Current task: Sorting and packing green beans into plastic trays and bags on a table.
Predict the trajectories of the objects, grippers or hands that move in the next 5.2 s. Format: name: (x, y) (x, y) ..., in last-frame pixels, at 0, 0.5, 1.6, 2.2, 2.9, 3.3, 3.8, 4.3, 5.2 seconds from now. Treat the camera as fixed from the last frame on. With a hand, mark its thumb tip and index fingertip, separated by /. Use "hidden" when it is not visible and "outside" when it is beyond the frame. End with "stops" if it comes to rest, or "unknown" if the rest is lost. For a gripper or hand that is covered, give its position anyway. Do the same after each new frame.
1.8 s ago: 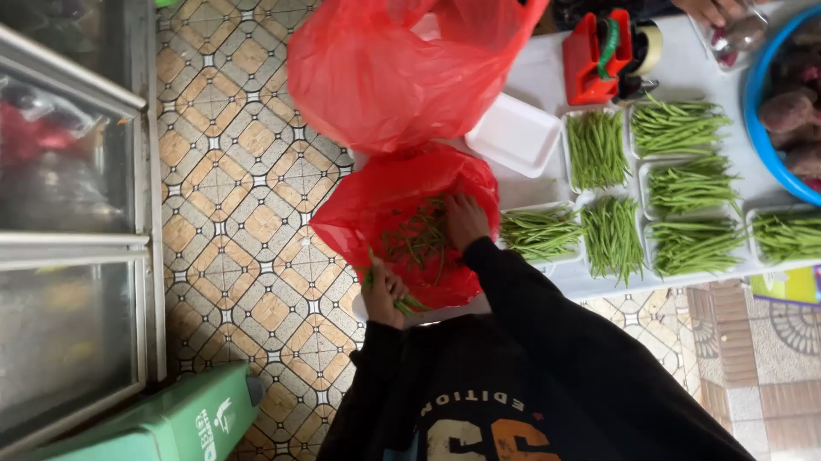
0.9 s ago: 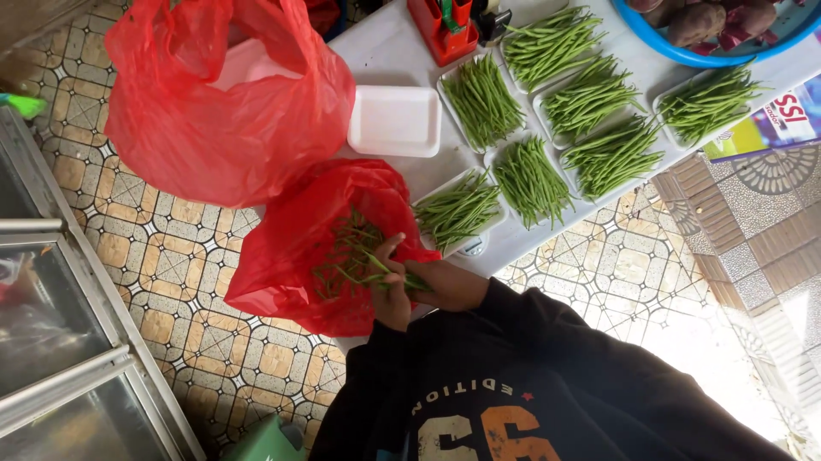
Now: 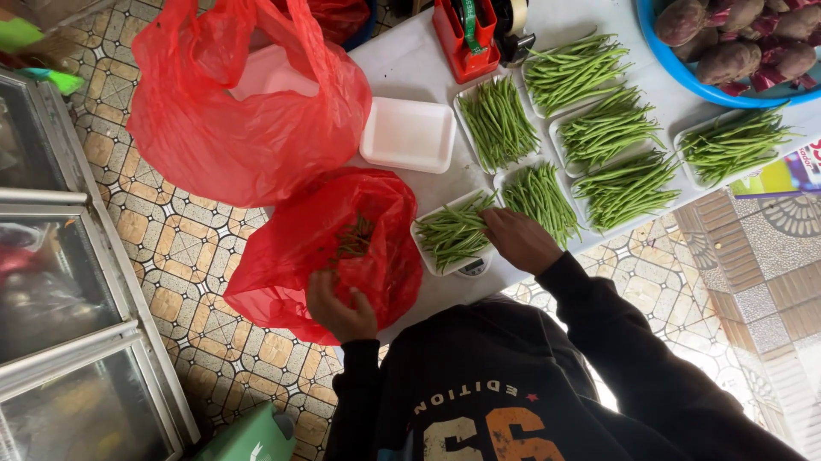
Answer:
single green bean: hidden hidden hidden hidden hidden hidden hidden (500, 182) (472, 196)
left hand: (350, 287)/(323, 271) (407, 263)/(393, 256) (445, 260)/(441, 230) (448, 270)/(436, 230) (451, 266)/(430, 228) (458, 260)/(451, 243) (464, 258)/(448, 223) (418, 231)/(413, 210) (422, 228)/(420, 215)
right hand: (481, 232)/(484, 222) (490, 231)/(494, 222) (468, 245)/(455, 227) (486, 247)/(479, 223) (504, 242)/(506, 227) (495, 248)/(496, 238) (509, 226)/(508, 226) (523, 179)/(521, 176) (490, 186)/(488, 185)

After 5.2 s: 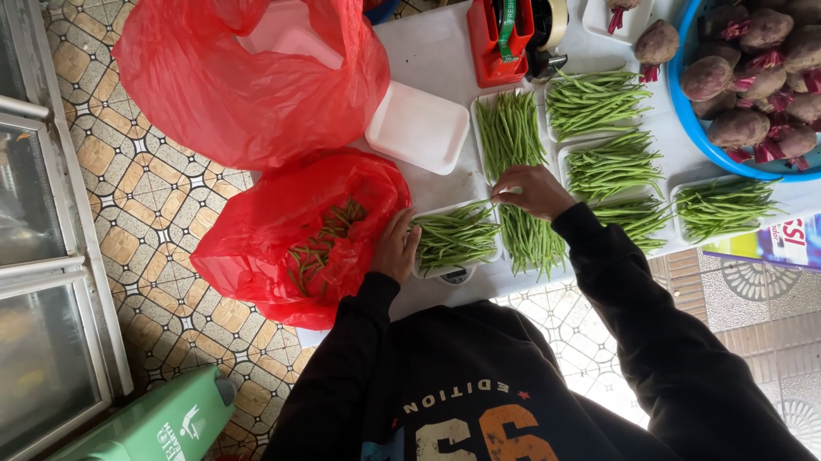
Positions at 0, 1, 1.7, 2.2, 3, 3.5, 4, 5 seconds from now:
single green bean: hidden hidden (493, 272) (477, 274) (469, 266) (470, 267) hidden hidden
left hand: (417, 227)/(416, 212) (443, 265)/(435, 237) (424, 268)/(422, 253) (431, 274)/(430, 264) (459, 267)/(446, 274) (457, 270)/(444, 275) (453, 265)/(441, 276) (455, 264)/(444, 268)
right hand: (494, 199)/(492, 197) (467, 243)/(469, 238) (519, 280)/(519, 275) (490, 282)/(492, 276) (482, 273)/(482, 266) (484, 277)/(484, 269) (493, 274)/(494, 267) (486, 257)/(486, 254)

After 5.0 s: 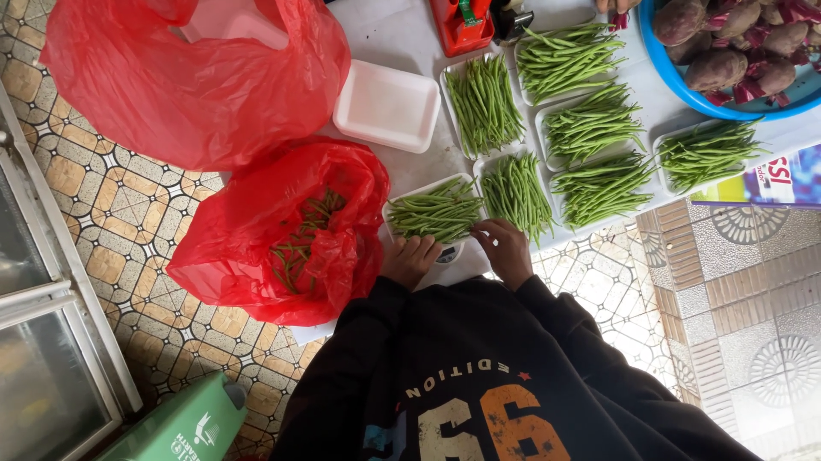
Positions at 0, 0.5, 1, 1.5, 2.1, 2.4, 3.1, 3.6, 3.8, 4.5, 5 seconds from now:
right hand: (472, 233)/(471, 229) (476, 228)/(477, 223) (454, 231)/(459, 222) (464, 214)/(462, 213) (449, 182)/(447, 185) (434, 188)/(436, 189) (456, 225)/(456, 221) (464, 180)/(465, 177) (455, 175)/(452, 174) (446, 199)/(440, 190) (458, 236)/(452, 237)

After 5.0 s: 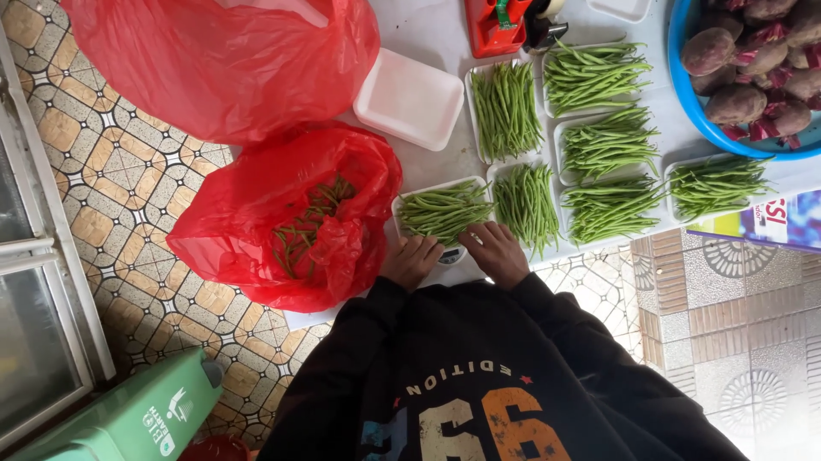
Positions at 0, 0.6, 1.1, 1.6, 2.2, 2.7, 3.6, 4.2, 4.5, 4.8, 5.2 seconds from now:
single green bean: hidden (471, 247) (472, 217) (510, 220) (505, 242) (478, 250) (464, 243) (464, 246) hidden hidden hidden
left hand: (437, 244)/(433, 249) (444, 243)/(433, 246) (443, 243)/(435, 244) (446, 240)/(439, 241) (449, 244)/(441, 241) (452, 241)/(443, 238) (447, 238)/(439, 240) (448, 238)/(439, 239) (448, 238)/(440, 240) (452, 241)/(440, 239) (456, 243)/(443, 236)
right hand: (466, 238)/(460, 238) (494, 260)/(492, 260) (479, 224)/(482, 220) (528, 209)/(528, 207) (508, 247)/(512, 240) (497, 264)/(497, 252) (470, 254)/(471, 243) (466, 250)/(478, 241) (468, 247)/(483, 237) stops

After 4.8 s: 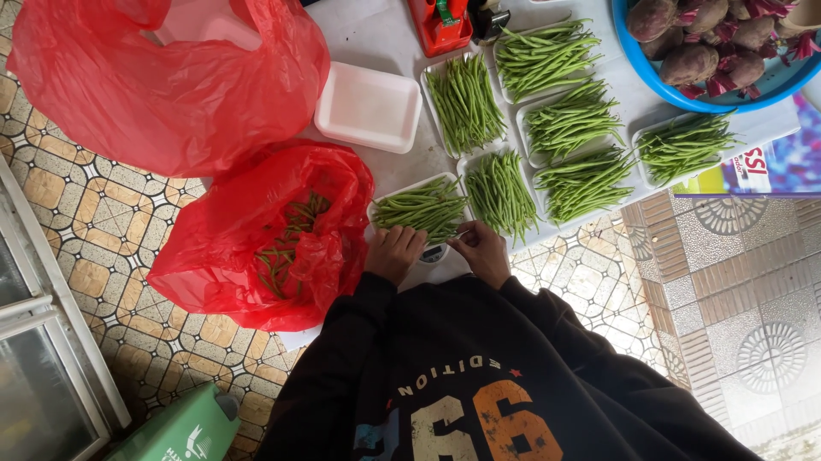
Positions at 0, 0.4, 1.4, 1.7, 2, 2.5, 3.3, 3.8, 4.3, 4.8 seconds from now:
left hand: (428, 239)/(416, 238) (433, 239)/(418, 234) (420, 249)/(413, 244) (413, 246)/(406, 243) (413, 244)/(406, 243) (414, 250)/(392, 220) (363, 260)/(363, 252) (303, 286)/(301, 278) (280, 278)/(272, 269) (276, 249)/(279, 242)
right hand: (447, 242)/(459, 233) (452, 238)/(462, 232) (459, 240)/(462, 232) (442, 232)/(436, 229) (441, 227)/(436, 228) (446, 222)/(444, 221) (425, 202)/(427, 201) (458, 187)/(457, 182) (441, 242)/(437, 236) (273, 288)/(263, 280)

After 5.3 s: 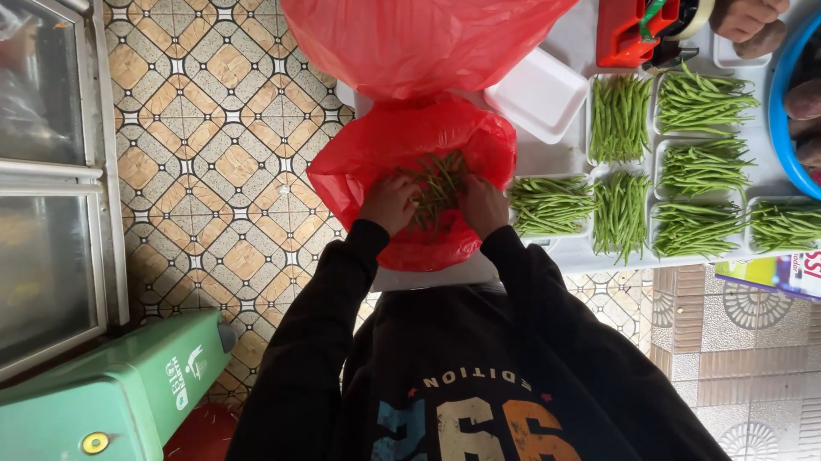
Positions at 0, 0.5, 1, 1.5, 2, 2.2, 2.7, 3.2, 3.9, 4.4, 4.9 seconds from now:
single green bean: hidden hidden (462, 174) (464, 189) (464, 178) (455, 177) (419, 198) (417, 204) (402, 203) (413, 203) (405, 204)
short green bean: hidden hidden hidden hidden (403, 189) (398, 195) (409, 197) (405, 197) (397, 205) (410, 207) (403, 208)
left hand: (417, 201)/(419, 191) (413, 219)/(406, 210) (410, 205)/(411, 200) (425, 194)/(430, 191) (411, 196)/(404, 192) (408, 201)/(404, 195) (434, 202)/(425, 196) (419, 204)/(418, 201) (408, 210)/(410, 209) (414, 217)/(414, 216) (411, 219)/(409, 219)
right hand: (458, 197)/(464, 185) (445, 181)/(450, 176) (477, 161)/(479, 157) (489, 177)/(493, 173) (484, 170)/(485, 170) (477, 172)/(476, 173) (435, 198)/(437, 195) (425, 212)/(429, 208) (476, 192)/(467, 174) (470, 163)/(454, 145) (459, 166)/(463, 153)

